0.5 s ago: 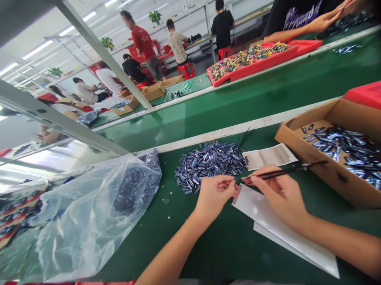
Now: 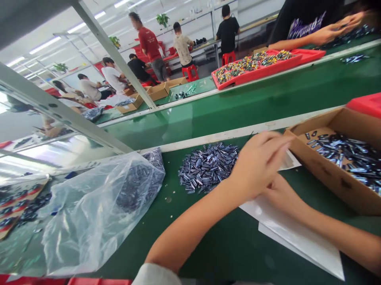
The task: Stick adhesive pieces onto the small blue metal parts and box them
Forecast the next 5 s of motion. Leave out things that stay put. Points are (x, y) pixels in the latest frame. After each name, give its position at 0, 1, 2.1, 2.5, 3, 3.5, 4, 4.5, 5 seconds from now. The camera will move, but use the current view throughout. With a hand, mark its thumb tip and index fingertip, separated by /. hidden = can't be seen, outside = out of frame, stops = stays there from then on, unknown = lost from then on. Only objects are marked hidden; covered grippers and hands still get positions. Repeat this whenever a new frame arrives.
black tweezers: (274, 173) (257, 170) (272, 160) (279, 157) (282, 159) (284, 160) (287, 175) (294, 174) (281, 171)
left hand: (291, 148)/(299, 145) (246, 203)/(250, 199) (239, 178)/(244, 178) (243, 171)/(243, 175) (256, 183)/(256, 176) (257, 187)/(257, 177) (259, 184)/(258, 174) (256, 174)/(256, 168) (353, 124)/(377, 116)
right hand: (250, 184)/(250, 186) (246, 176)/(251, 180) (254, 169)/(258, 175) (258, 164)/(263, 171) (260, 168)/(265, 172) (261, 170)/(263, 175) (265, 179)/(263, 180) (276, 174)/(277, 170) (255, 178)/(258, 181)

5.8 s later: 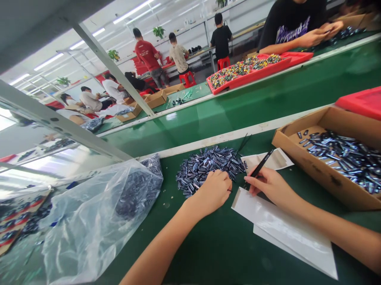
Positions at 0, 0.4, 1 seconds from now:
small blue metal part: hidden (225, 187) (235, 196)
left hand: (230, 191)/(230, 192) (233, 188)/(237, 191) (240, 204)/(240, 210)

